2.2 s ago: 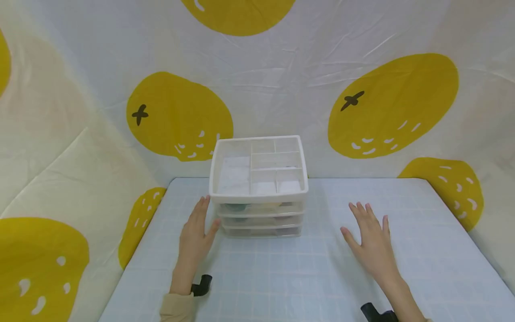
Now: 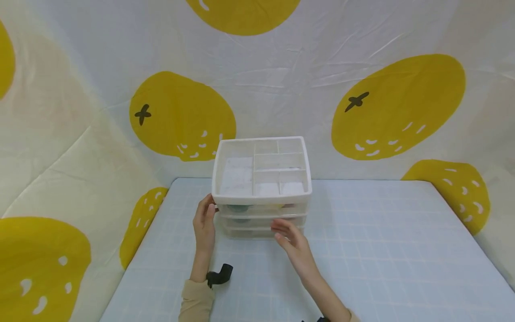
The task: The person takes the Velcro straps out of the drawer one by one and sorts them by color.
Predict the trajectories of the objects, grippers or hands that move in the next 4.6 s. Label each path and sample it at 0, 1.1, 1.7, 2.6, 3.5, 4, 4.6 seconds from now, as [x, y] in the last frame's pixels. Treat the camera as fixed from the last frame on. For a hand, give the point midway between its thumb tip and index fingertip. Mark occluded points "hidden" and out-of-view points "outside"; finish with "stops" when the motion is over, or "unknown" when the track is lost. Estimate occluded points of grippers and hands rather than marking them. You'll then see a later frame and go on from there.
clear plastic drawer: [262, 210] [262, 210] [262, 209] [261, 209] [260, 213] [259, 218] [260, 226]
right hand: [274, 230] [267, 214] [265, 211] [264, 211] [265, 218] [265, 227] [264, 242]

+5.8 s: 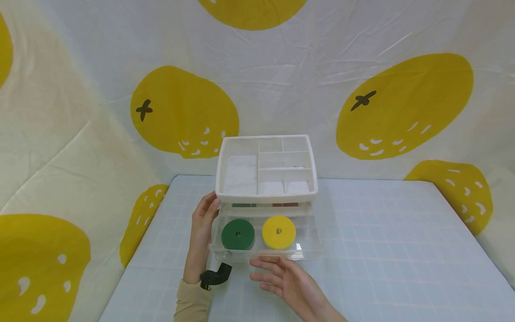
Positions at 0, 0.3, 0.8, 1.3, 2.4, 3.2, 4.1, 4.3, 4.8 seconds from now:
right hand: [267, 258] [267, 270] [278, 290] [284, 268] [280, 235] [276, 242] stops

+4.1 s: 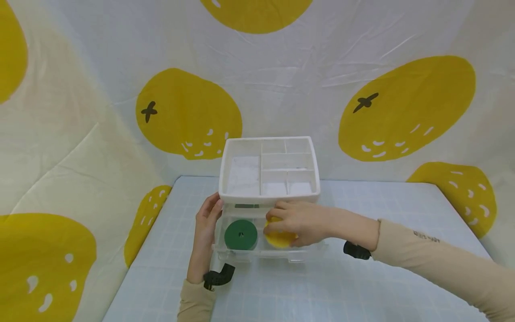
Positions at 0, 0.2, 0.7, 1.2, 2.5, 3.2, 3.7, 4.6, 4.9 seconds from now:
yellow Velcro strap roll: [280, 233] [280, 232] [279, 228] [286, 222] [341, 212] [343, 204] [341, 199] stops
right hand: [276, 243] [276, 242] [277, 239] [282, 234] [334, 218] [338, 210] [336, 202] stops

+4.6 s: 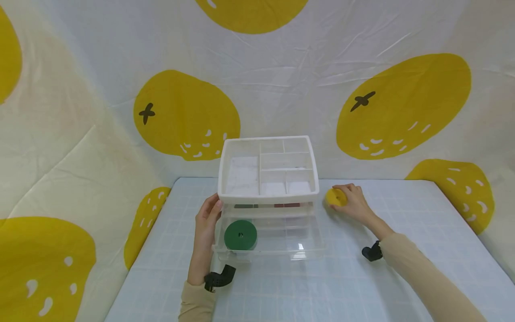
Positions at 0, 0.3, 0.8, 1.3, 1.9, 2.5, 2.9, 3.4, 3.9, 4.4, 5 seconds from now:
right hand: [334, 198] [333, 198] [332, 199] [333, 201] [339, 201] [344, 204] [340, 202] [335, 200] [323, 202] [296, 210] [265, 224]

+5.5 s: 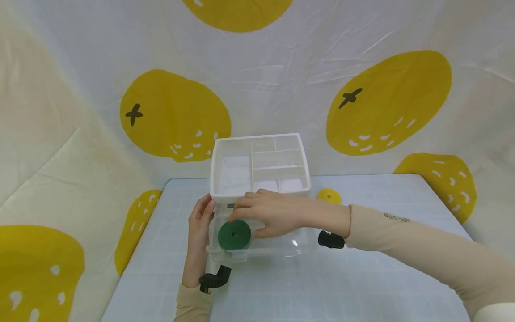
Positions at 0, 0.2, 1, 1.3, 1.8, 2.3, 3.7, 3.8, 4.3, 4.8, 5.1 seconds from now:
green Velcro strap roll: [234, 234] [234, 234] [233, 237] [233, 237] [237, 235] [250, 231] [309, 209] [313, 209] [335, 208] [338, 211] [338, 215]
right hand: [241, 231] [236, 234] [229, 246] [229, 246] [233, 243] [245, 238] [305, 219] [310, 218] [332, 214] [336, 216] [336, 219]

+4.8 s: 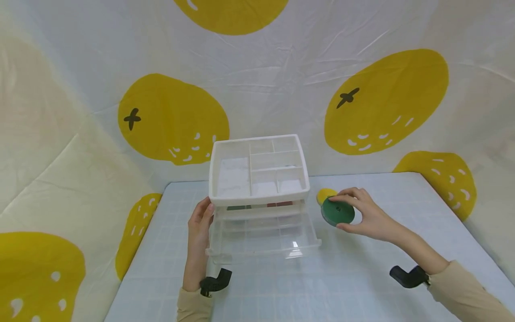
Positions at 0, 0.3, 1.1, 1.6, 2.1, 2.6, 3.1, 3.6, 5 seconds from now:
green Velcro strap roll: [337, 211] [337, 215] [336, 220] stops
right hand: [336, 216] [335, 219] [334, 223] [333, 224] [335, 225] [311, 269] [274, 279] [260, 267] [257, 251]

